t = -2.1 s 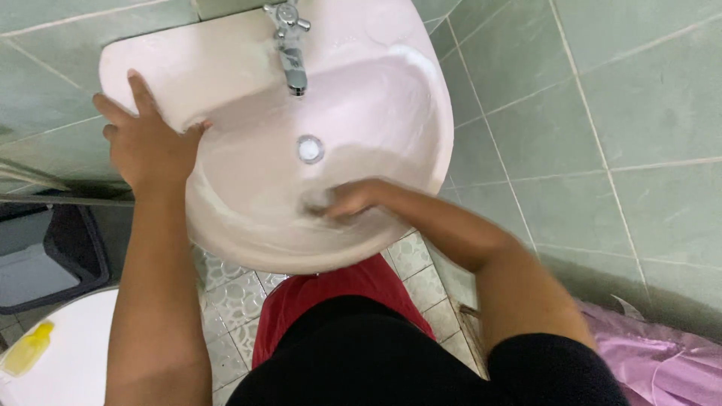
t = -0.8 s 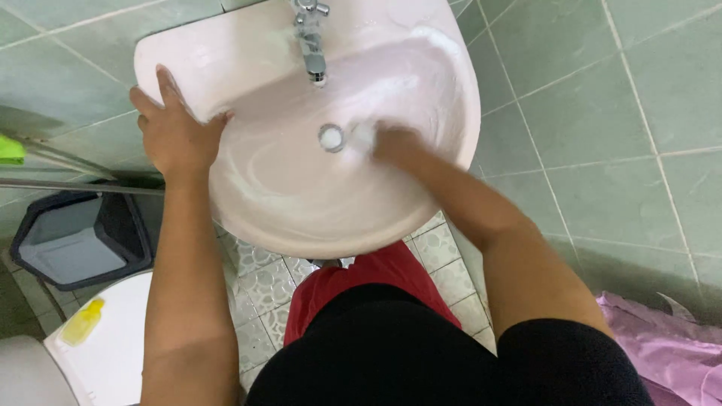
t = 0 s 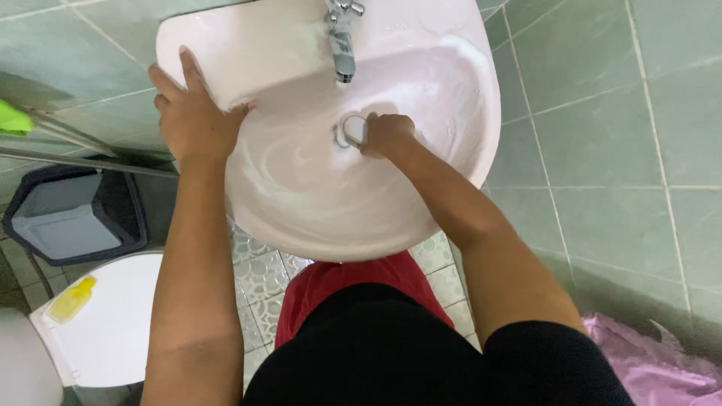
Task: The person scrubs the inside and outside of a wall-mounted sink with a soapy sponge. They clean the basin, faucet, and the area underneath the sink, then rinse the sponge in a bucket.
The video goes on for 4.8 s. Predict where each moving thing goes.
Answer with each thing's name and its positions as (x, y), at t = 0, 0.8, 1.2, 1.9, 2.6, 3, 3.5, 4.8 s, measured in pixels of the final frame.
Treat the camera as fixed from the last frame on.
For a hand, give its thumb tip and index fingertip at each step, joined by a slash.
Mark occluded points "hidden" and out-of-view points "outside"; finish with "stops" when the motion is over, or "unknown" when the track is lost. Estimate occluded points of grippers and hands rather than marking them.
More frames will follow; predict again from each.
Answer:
grey oval scrubber with handle: (358, 131) (297, 162) (381, 116) (307, 152) (263, 157) (412, 116) (425, 109) (281, 145)
left hand: (246, 105)/(178, 52) (250, 106)/(184, 51) (248, 107)/(184, 51) (246, 107)/(180, 49) (250, 111)/(191, 45) (241, 107)/(184, 48) (229, 110)/(173, 62) (216, 119)/(179, 83)
right hand: (373, 146)/(382, 130) (310, 186)/(315, 147) (377, 131)/(398, 121) (314, 172)/(325, 148) (265, 189)/(276, 166) (431, 122)/(436, 118) (431, 115)/(447, 117) (283, 170)/(302, 138)

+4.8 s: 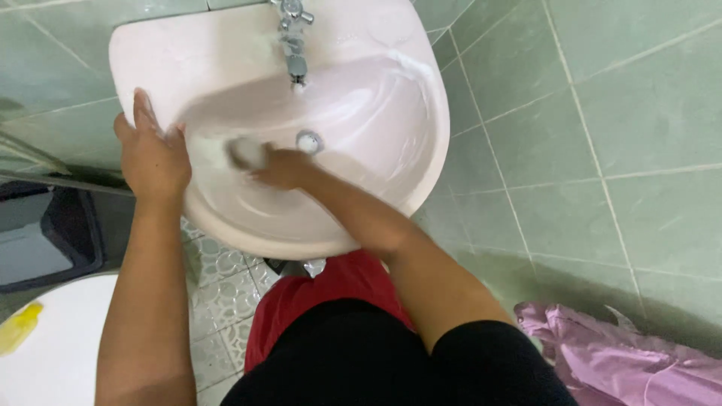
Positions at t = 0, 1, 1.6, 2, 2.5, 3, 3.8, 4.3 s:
grey oval scrubber with handle: (248, 155) (443, 78) (440, 40) (399, 63) (369, 4) outside outside (408, 23)
left hand: (176, 128)/(135, 94) (188, 147)/(135, 107) (317, 155)/(270, 152) (437, 116)/(415, 99) (442, 65)/(405, 49) (428, 69)/(395, 60) (436, 65)/(400, 57) (431, 66)/(387, 65)
right hand: (251, 178)/(270, 146) (443, 100)/(467, 87) (446, 55)/(448, 31) (401, 80)/(399, 64) (375, 26)/(370, 3) (403, 11)/outside outside (415, 20)/(410, 9)

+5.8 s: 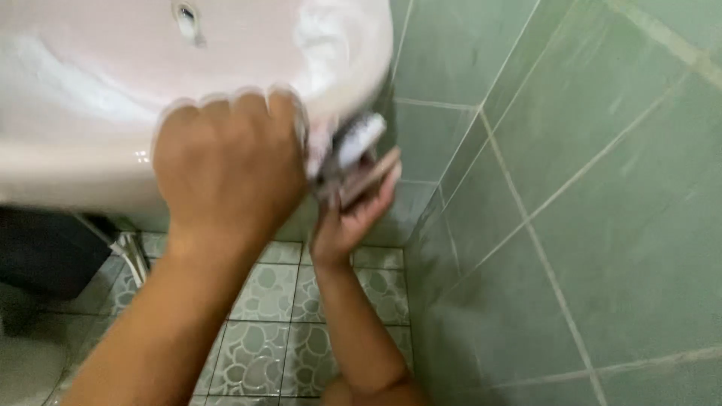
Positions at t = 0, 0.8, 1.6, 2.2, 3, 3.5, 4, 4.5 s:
grey oval scrubber with handle: (355, 156) (404, 44) (372, 98) (345, 145) (241, 226) (226, 223) (278, 147) (276, 208)
left hand: (257, 101)/(257, 142) (333, 113)/(253, 104) (316, 99)/(248, 102) (258, 121)/(241, 117) outside/(4, 130) outside outside outside
right hand: (331, 188)/(394, 165) (404, 50)/(434, 30) (321, 156)/(267, 112) (336, 166)/(382, 141) (271, 231)/(285, 172) (223, 215)/(242, 177) (263, 161)/(304, 118) (250, 211)/(296, 215)

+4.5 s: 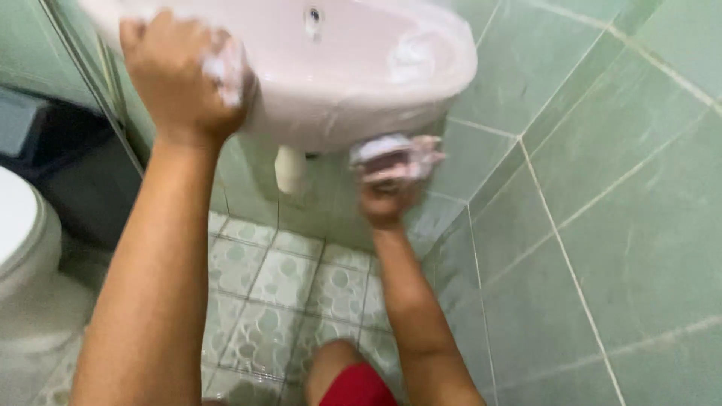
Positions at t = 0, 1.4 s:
grey oval scrubber with handle: (389, 159) (313, 146)
right hand: (360, 163)/(413, 162) (344, 131)/(317, 125)

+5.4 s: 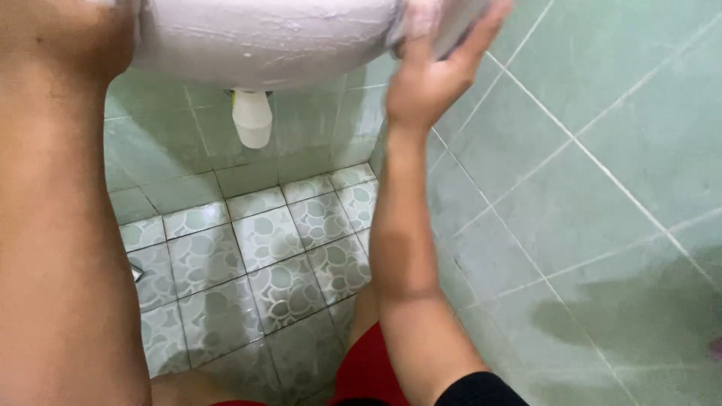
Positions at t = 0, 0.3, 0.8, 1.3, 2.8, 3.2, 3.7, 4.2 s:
grey oval scrubber with handle: (442, 25) (383, 54) (354, 113) (150, 75) (84, 52) (217, 102) (269, 108) (14, 45)
right hand: (413, 25)/(488, 6) (355, 67)/(404, 58) (342, 111)/(363, 105) (164, 85)/(154, 46) outside outside outside outside

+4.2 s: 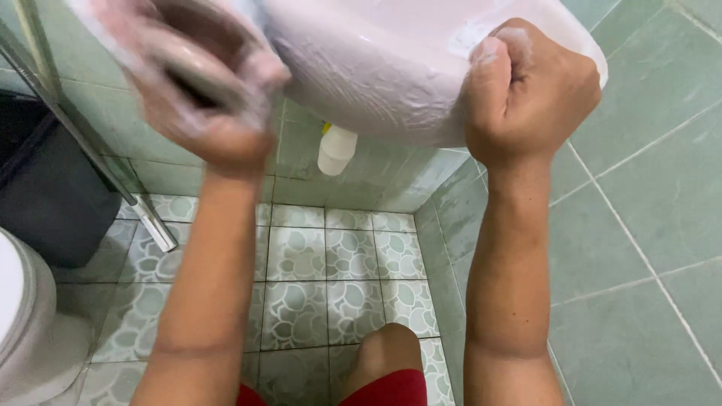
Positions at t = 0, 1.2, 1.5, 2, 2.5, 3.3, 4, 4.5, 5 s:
grey oval scrubber with handle: (203, 54) (364, 162) (347, 152) (294, 134) outside (257, 107) (247, 108) (273, 105) (153, 12)
left hand: (255, 71)/(153, 83) (342, 163)/(366, 158) (316, 135)/(342, 136) (315, 135)/(199, 104) outside (289, 121)/(201, 77) (251, 106)/(180, 100) (241, 88)/(221, 84) (213, 13)/outside
right hand: (491, 53)/(479, 74) (476, 61)/(466, 88) (473, 59)/(479, 92) outside/(368, 25) outside outside outside unknown

